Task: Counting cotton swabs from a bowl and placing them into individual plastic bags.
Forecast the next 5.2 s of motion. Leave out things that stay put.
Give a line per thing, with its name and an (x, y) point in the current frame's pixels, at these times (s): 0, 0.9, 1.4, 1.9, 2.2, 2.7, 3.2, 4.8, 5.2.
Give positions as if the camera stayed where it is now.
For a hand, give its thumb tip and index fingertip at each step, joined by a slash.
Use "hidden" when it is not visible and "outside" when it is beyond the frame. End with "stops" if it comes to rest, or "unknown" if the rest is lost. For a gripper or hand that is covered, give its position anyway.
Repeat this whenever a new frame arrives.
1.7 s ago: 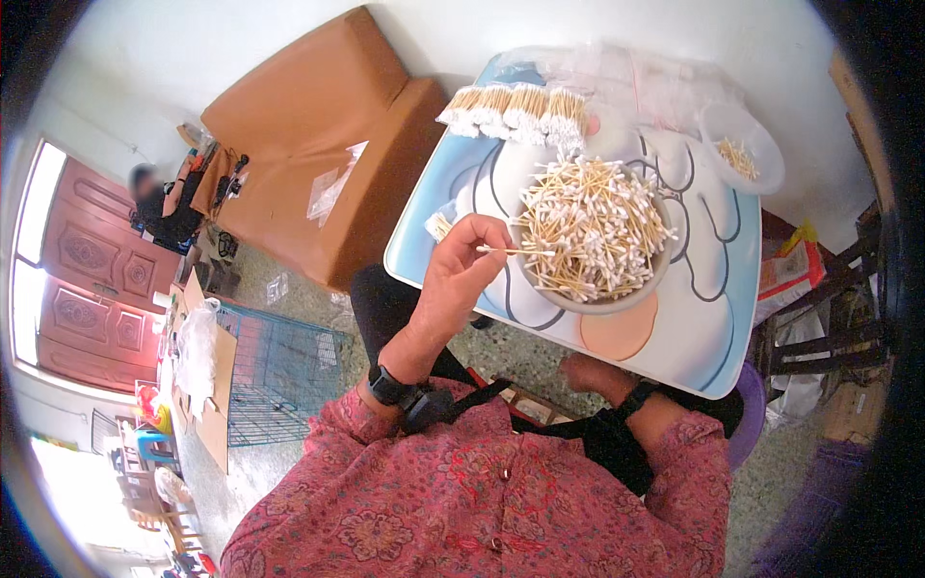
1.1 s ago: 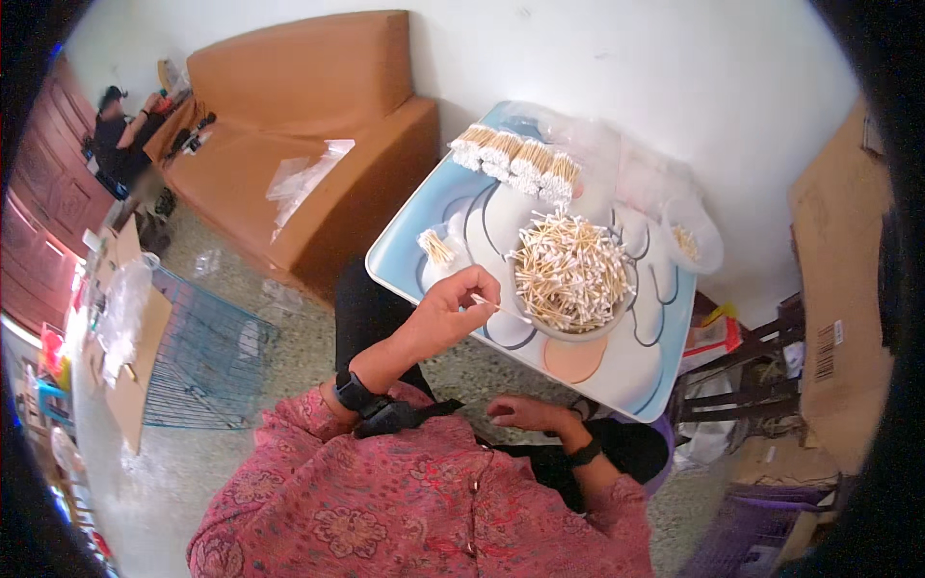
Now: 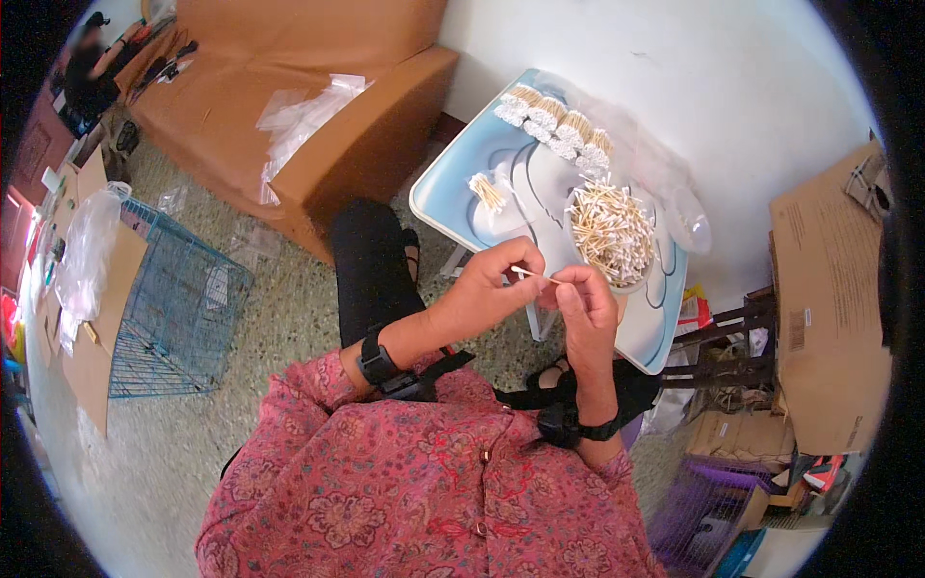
small bunch of cotton swabs: (536, 276) (561, 285) (522, 281) (514, 267) (515, 266) (505, 267) (519, 280) (573, 268) (567, 268)
wooden cotton swab: hidden hidden hidden hidden hidden (589, 181) (628, 174) (608, 285) (602, 285)
left hand: (544, 283)/(537, 279) (548, 296)/(547, 293) (542, 291)/(546, 297) (534, 276)/(538, 281) (533, 276)/(540, 279) (523, 277)/(528, 280) (539, 292)/(542, 299) (602, 286)/(596, 279) (593, 285)/(589, 280)
right hand: (556, 284)/(554, 283) (562, 283)/(565, 280) (606, 247)/(611, 229) (617, 175)/(612, 165) (581, 177)/(595, 179) (587, 189)/(595, 187) (629, 169)/(625, 167) (619, 294)/(623, 286) (614, 291)/(618, 284)

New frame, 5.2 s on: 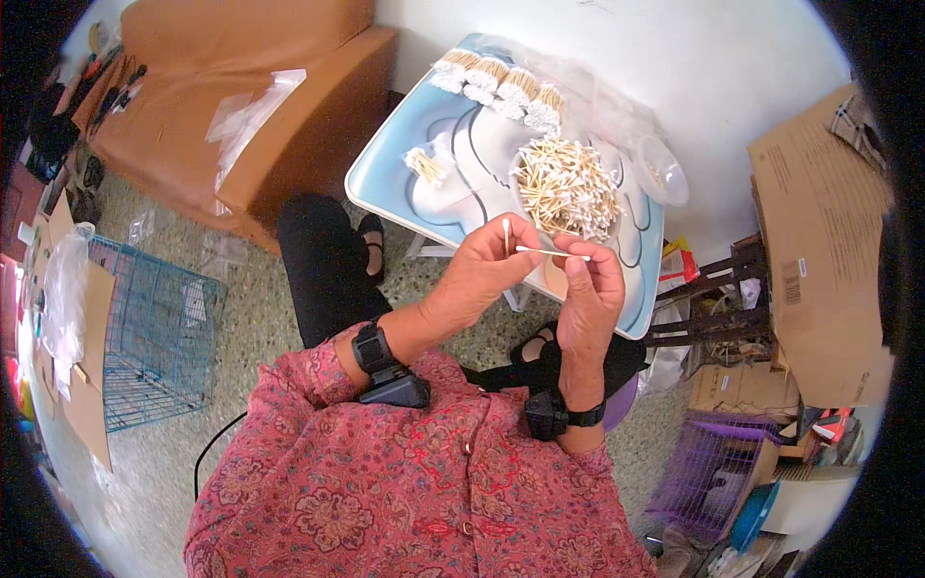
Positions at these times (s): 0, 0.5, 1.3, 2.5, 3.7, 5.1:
small bunch of cotton swabs: (507, 238) (519, 247) (528, 248) (496, 240) (528, 215) (500, 232)
wooden cotton swab: hidden hidden hidden (579, 152) (573, 223) (542, 242)
left hand: (540, 254)/(536, 249) (536, 268)/(536, 262) (533, 251)/(545, 262) (499, 246)/(505, 237) (543, 217)/(554, 250) (534, 247)/(535, 238)
right hand: (569, 258)/(573, 249) (555, 249)/(563, 238) (539, 243)/(541, 234) (575, 154)/(579, 152) (602, 213)/(595, 206) unknown

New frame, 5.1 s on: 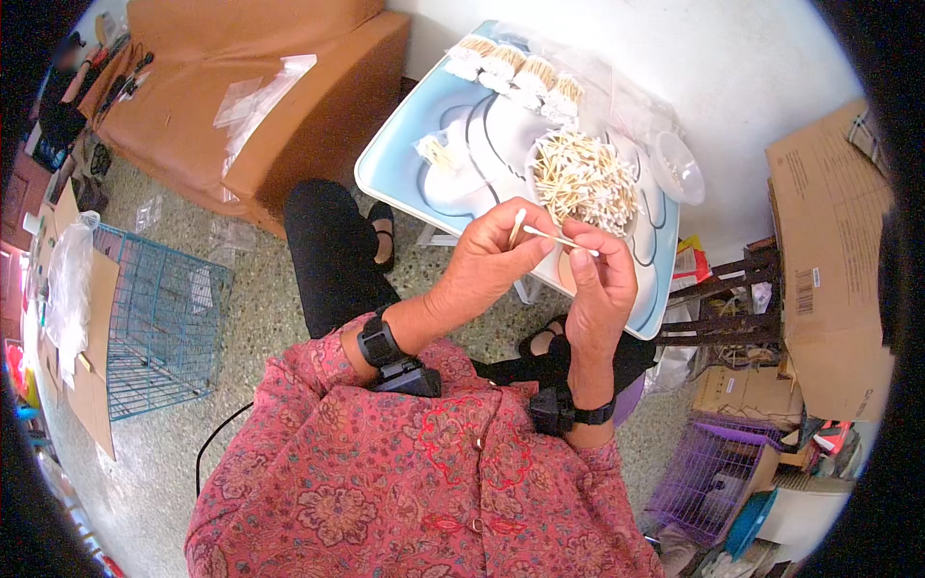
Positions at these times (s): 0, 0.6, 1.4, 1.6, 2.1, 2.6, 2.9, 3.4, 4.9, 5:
small bunch of cotton swabs: (516, 228) (510, 228) (528, 243) (539, 244) (507, 208) (510, 213) (510, 213) (523, 213) (524, 248) (530, 250)
wooden cotton swab: hidden hidden hidden hidden hidden hidden (607, 150) (577, 235) (566, 262) (570, 264)
left hand: (551, 245)/(553, 236) (546, 240)/(547, 232) (551, 254)/(555, 264) (552, 252)/(555, 266) (519, 216)/(525, 226) (513, 220)/(513, 222) (516, 220)/(508, 222) (547, 226)/(550, 240) (555, 271)/(547, 263) (554, 273)/(549, 267)

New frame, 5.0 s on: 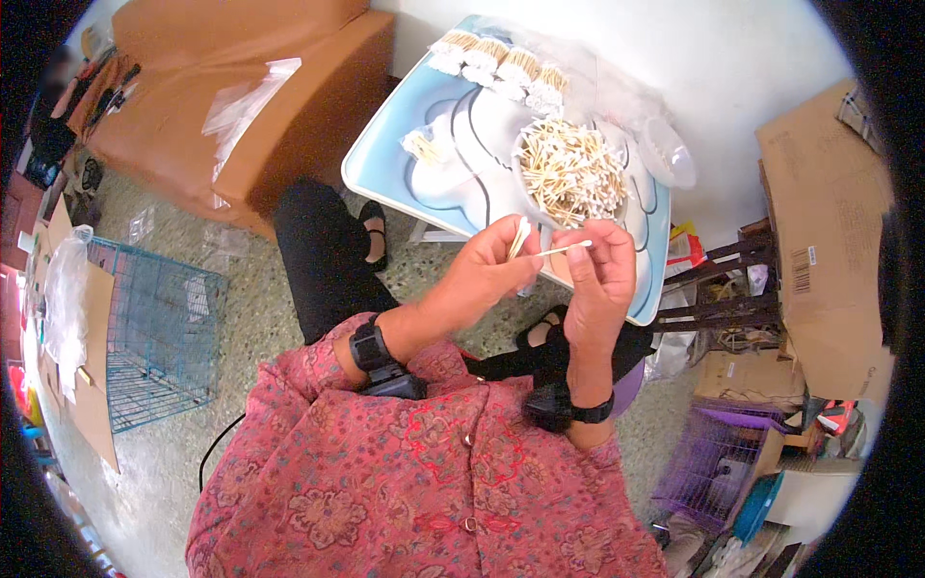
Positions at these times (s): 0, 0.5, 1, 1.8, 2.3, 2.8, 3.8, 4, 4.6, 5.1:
small bunch of cotton swabs: (519, 238) (515, 238) (480, 208) (522, 210) (500, 138) (480, 225) (479, 236) (478, 238) (374, 263) (346, 294)
wooden cotton swab: hidden hidden hidden (574, 202) (596, 173) (529, 241) (520, 252) (519, 253) hidden hidden
left hand: (544, 260)/(539, 254) (531, 245)/(532, 255) (493, 203)/(510, 224) (552, 211)/(562, 229) (527, 144)/(545, 154) (500, 225)/(509, 260) (506, 254)/(502, 249) (505, 257)/(499, 251) (376, 266)/(379, 257) (347, 290)/(347, 280)
right hand: (573, 247)/(584, 231) (562, 228)/(560, 214) (618, 159)/(619, 152) (610, 200)/(606, 193) (633, 177)/(633, 169) (553, 238)/(552, 229) (533, 261)/(537, 252) (533, 259)/(535, 251) (468, 291)/(466, 281) (451, 333)/(454, 332)

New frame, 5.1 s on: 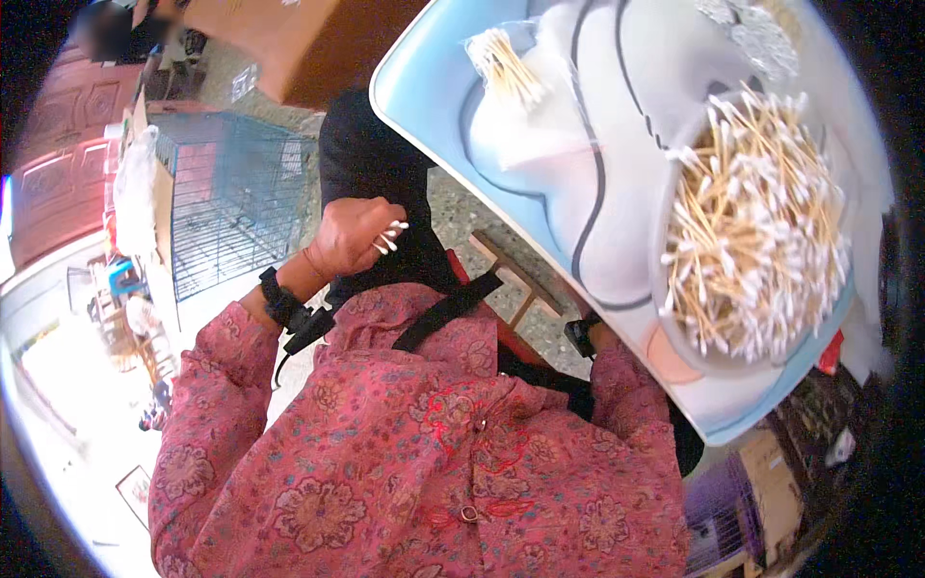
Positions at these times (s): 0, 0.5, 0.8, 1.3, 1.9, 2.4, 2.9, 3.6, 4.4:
small bunch of cotton swabs: (390, 236) (407, 253) (410, 246) (429, 243) (441, 213) (510, 275) (604, 316) (725, 370) (704, 346)
wooden cotton swab: hidden hidden hidden hidden hidden (571, 360) (684, 398) (772, 427) (754, 382)
left hand: (393, 230)/(396, 217) (407, 251)/(414, 232) (403, 243)/(412, 229) (418, 240)/(439, 220) (439, 218)/(445, 208) (542, 302)/(549, 325) (646, 375)/(641, 359) (739, 416)/(731, 393) (725, 374)/(742, 372)
right hand: (545, 272)/(550, 271) (505, 239)/(509, 237) (461, 204)/(463, 202) (458, 210)/(461, 208) (516, 286)/(523, 280) (586, 381)/(593, 376) (681, 406)/(699, 407) (783, 445)/(822, 426) (791, 392)/(812, 370)

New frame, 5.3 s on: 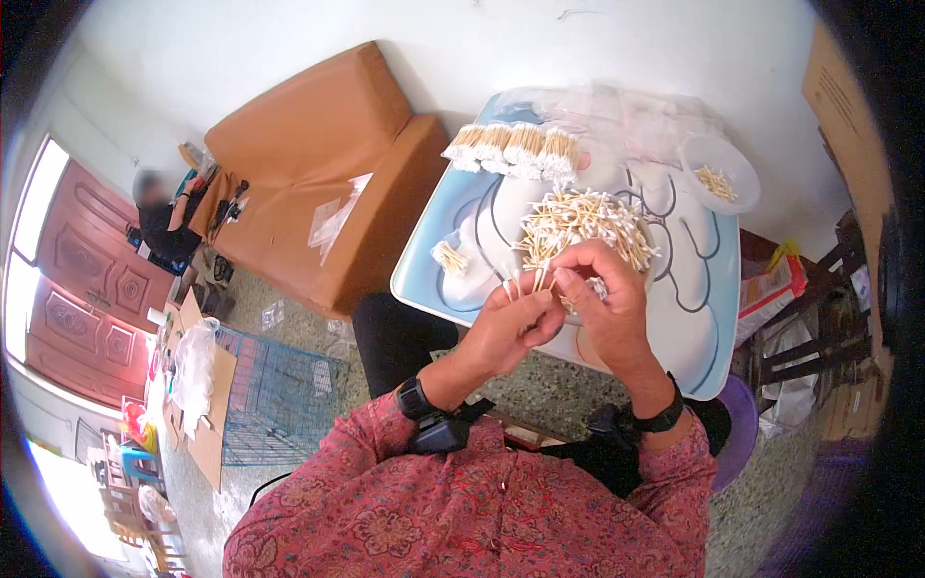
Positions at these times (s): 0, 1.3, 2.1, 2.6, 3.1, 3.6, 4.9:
small bunch of cotton swabs: (529, 288) (504, 295) (504, 296) (498, 297) (497, 299) (494, 302) (509, 244)
left hand: (546, 287)/(566, 291) (513, 287)/(533, 295) (516, 293)/(535, 301) (509, 292)/(529, 300) (510, 297)/(529, 305) (510, 301)/(528, 307) (532, 236)/(538, 236)
right hand: (565, 272)/(567, 266) (674, 242)/(676, 226) (663, 214)/(659, 189) (640, 219)/(637, 202) (588, 242)/(587, 208) (597, 239)/(595, 222) (551, 295)/(545, 253)

